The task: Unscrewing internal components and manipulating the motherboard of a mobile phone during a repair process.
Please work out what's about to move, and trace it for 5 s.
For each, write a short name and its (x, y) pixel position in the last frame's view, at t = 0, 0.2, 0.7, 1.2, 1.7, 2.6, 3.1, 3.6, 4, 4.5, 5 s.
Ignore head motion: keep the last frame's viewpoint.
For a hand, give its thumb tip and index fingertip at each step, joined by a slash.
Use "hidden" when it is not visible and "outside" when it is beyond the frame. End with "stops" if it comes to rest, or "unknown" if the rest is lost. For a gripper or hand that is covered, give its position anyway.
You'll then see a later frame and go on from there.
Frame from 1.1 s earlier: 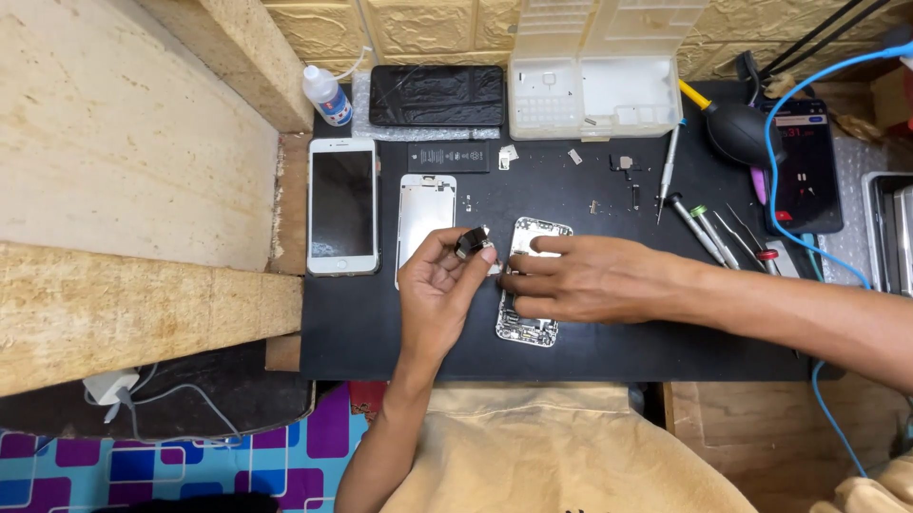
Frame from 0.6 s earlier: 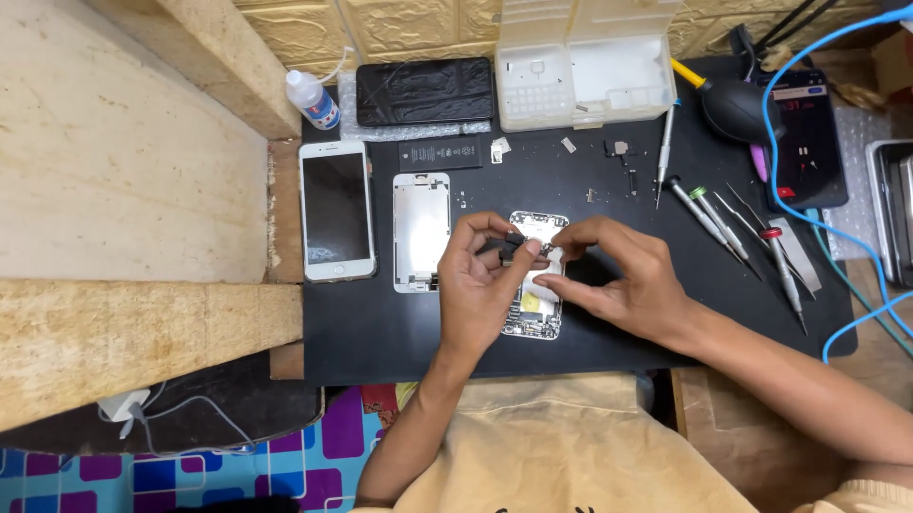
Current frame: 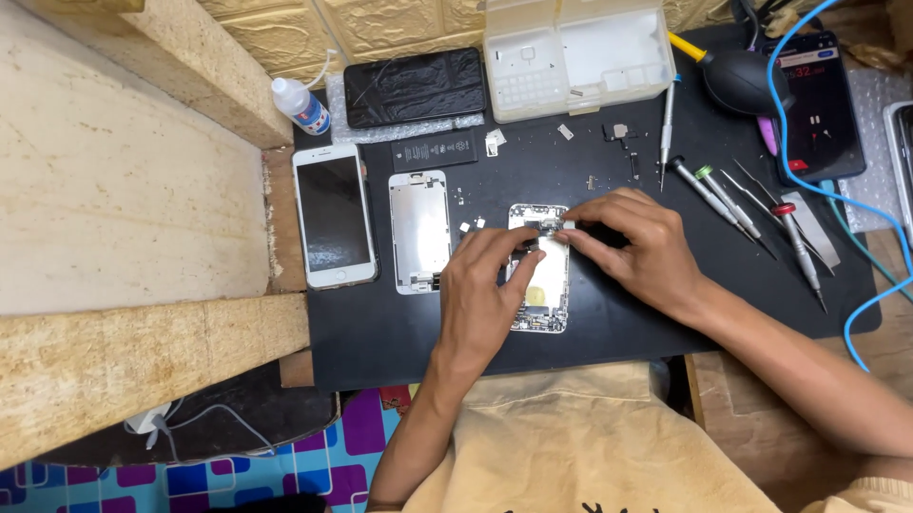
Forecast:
small black flex cable component: (539, 232) (540, 220) (537, 218) (536, 219) (536, 219) (534, 215) (532, 216) (531, 216) (527, 216) stops
left hand: (541, 252)/(537, 230) (532, 244)/(531, 226) (524, 235)/(521, 223) (524, 235)/(523, 223) (524, 233)/(525, 220) (513, 245)/(532, 223) (510, 246)/(532, 222) (509, 247)/(533, 222) (511, 244)/(527, 224) stops
right hand: (563, 227)/(565, 217) (555, 222)/(559, 212) (557, 220)/(560, 206) (560, 220)/(562, 215) (562, 216)/(565, 216) (564, 222)/(562, 220) (564, 222)/(561, 219) (555, 226)/(557, 218) (536, 209)/(538, 205) (538, 212)/(530, 215) (541, 211)/(532, 213)

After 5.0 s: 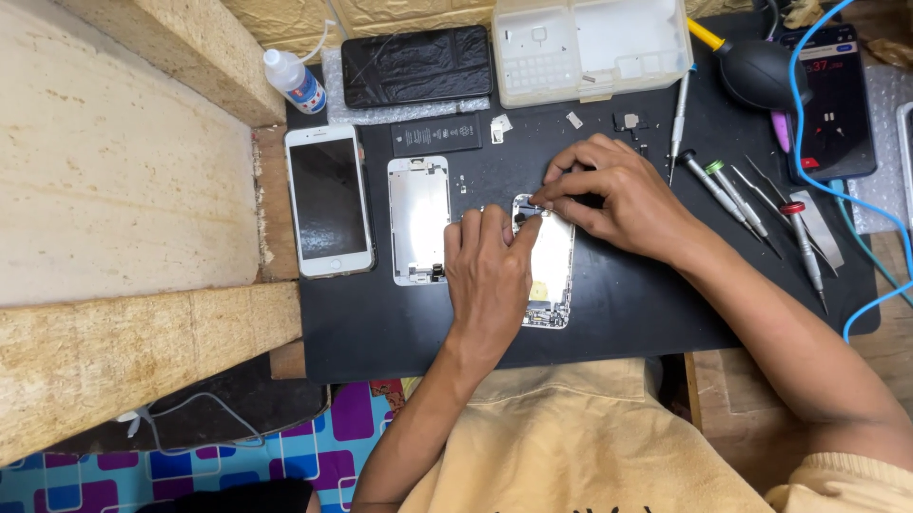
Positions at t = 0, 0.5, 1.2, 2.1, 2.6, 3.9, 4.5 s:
open phone rear housing: (542, 261) (542, 260) (543, 261) (573, 251) (576, 235) (573, 226) (574, 225)
small black flex cable component: (531, 209) (530, 209) (530, 212) (584, 207) (606, 208) (602, 203) (598, 202)
left hand: (515, 232)/(536, 225) (517, 236)/(537, 218) (545, 234)/(543, 207) (588, 268)/(568, 194) (569, 272)/(597, 207) (602, 255)/(600, 213) (595, 248)/(577, 209)
right hand: (549, 203)/(539, 204) (552, 200)/(548, 201) (653, 148)/(646, 144) (682, 173)/(671, 171) (673, 192)/(661, 183) (607, 250)/(616, 209) (607, 247)/(610, 202)

